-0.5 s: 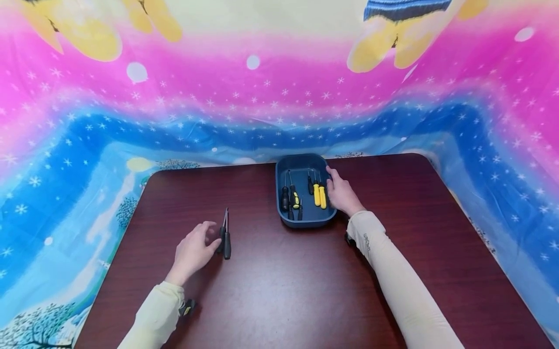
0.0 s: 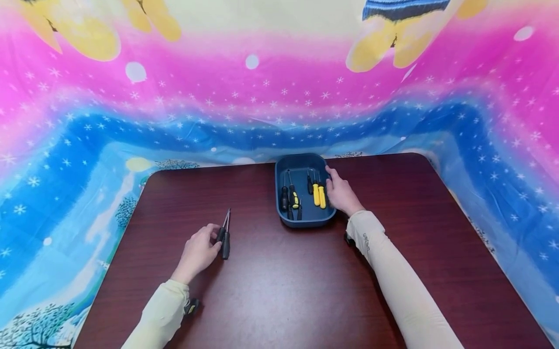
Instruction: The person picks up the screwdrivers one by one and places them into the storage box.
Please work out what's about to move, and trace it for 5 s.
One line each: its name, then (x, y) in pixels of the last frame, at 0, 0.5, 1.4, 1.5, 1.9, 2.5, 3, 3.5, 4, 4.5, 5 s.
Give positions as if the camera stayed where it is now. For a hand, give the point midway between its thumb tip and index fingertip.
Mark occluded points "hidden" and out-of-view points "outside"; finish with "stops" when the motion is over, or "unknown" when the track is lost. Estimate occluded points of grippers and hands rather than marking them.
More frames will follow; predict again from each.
black-handled screwdriver: (223, 231) (215, 229) (214, 215) (216, 213) (228, 206) (238, 203) (244, 199) (264, 189) (288, 175) (297, 172) (302, 177)
left hand: (222, 236) (213, 234) (212, 223) (215, 222) (229, 216) (240, 213) (248, 210) (266, 197) (291, 180) (301, 175) (306, 179)

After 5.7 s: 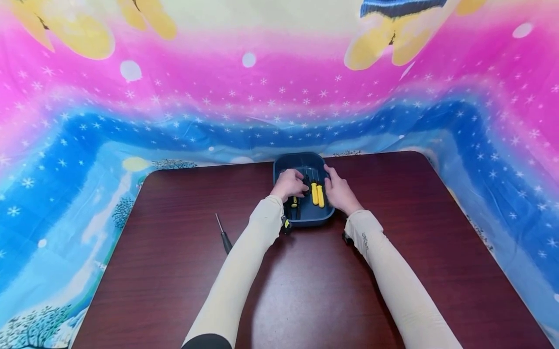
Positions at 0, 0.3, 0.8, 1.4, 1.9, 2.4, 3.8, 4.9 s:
black-handled screwdriver: (223, 234) (223, 234) (223, 234) (223, 234) (223, 234) hidden (223, 234) (232, 218)
left hand: (309, 183) (310, 184) (309, 187) (308, 183) (293, 173) (255, 180) (228, 238) (235, 223)

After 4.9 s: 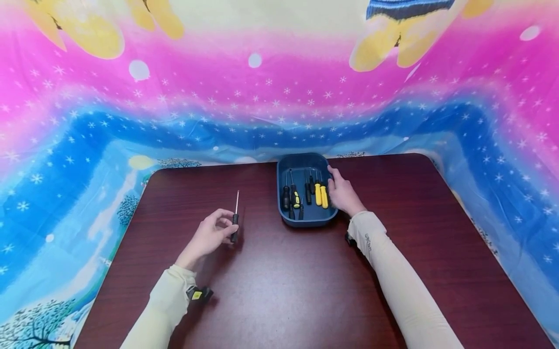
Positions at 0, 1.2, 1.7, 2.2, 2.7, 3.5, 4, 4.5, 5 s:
black-handled screwdriver: (236, 216) (257, 193) (274, 181) (292, 176) (300, 176) (302, 179) (302, 181) (303, 187) (304, 190)
left hand: (238, 223) (260, 199) (278, 186) (295, 179) (304, 179) (306, 180) (305, 187) stops

